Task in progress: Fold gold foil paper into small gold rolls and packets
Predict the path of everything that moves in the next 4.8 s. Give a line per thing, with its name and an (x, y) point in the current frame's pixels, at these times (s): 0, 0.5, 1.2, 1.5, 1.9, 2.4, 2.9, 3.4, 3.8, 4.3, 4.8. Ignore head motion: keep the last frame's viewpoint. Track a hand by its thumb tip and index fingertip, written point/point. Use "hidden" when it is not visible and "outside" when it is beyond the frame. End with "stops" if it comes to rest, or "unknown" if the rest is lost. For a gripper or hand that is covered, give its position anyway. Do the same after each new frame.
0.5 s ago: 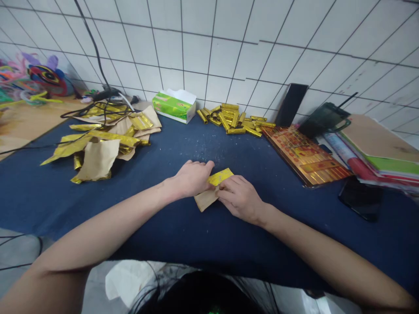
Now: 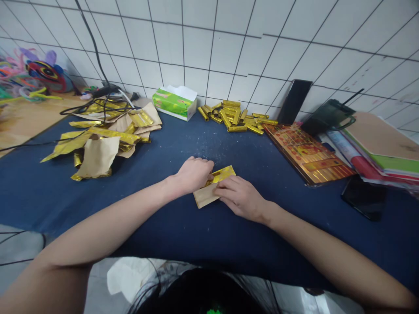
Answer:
gold foil paper sheet: (212, 185) (212, 179) stops
left hand: (211, 175)/(207, 174) (222, 198)/(217, 186) (211, 187)/(210, 186) (211, 186)/(212, 184) (212, 190)/(213, 181) (216, 178)/(210, 171) (213, 171)/(206, 172) (211, 172)/(212, 172) (221, 187)/(213, 180) (222, 197)/(216, 172) (227, 218)/(217, 176)
right hand: (221, 196)/(216, 195) (227, 186)/(221, 187) (229, 176)/(228, 178) (229, 176)/(226, 175) (228, 176)/(227, 173) (229, 176)/(227, 174) (229, 177)/(226, 176) (229, 176)/(226, 174) (230, 175)/(228, 171) (233, 175)/(236, 179) (231, 174)/(235, 178)

